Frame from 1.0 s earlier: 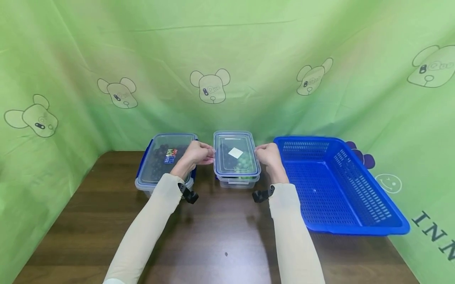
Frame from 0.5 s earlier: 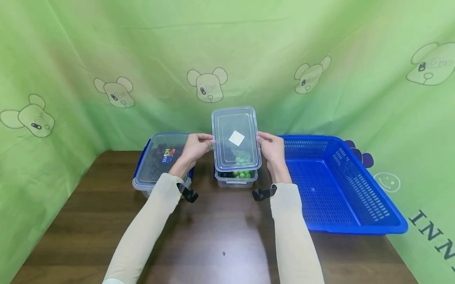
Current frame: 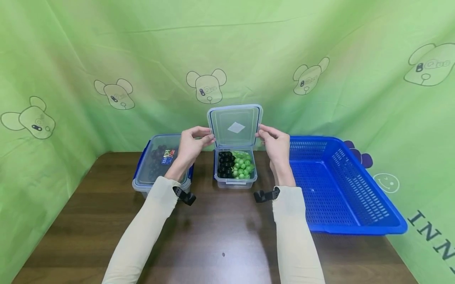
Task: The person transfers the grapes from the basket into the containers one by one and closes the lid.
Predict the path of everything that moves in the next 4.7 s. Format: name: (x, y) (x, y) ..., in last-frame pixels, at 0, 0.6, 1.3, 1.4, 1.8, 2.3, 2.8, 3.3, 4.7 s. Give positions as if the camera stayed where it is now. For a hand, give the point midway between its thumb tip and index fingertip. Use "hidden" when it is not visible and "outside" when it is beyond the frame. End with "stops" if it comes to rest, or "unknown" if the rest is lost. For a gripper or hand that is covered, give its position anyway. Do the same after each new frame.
small clear plastic lid with diamond label: (235, 127) (234, 149) (235, 156) stops
left hand: (226, 135) (229, 146) (231, 152) (231, 153) (231, 153) (232, 155) (231, 154) (231, 155) (231, 159)
right hand: (272, 128) (263, 147) (263, 153) stops

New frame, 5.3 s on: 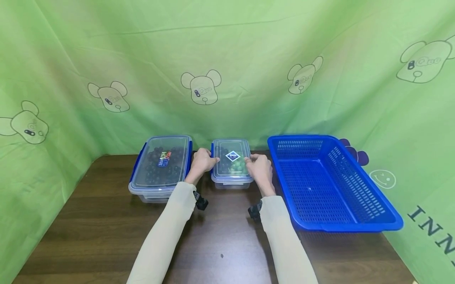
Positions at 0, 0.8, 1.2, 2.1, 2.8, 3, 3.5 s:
left hand: (227, 159) (227, 158) (227, 160) (227, 160) (228, 160) (227, 160) (214, 120)
right hand: (260, 156) (263, 158) (261, 159) (261, 158) (261, 159) (259, 160) (271, 98)

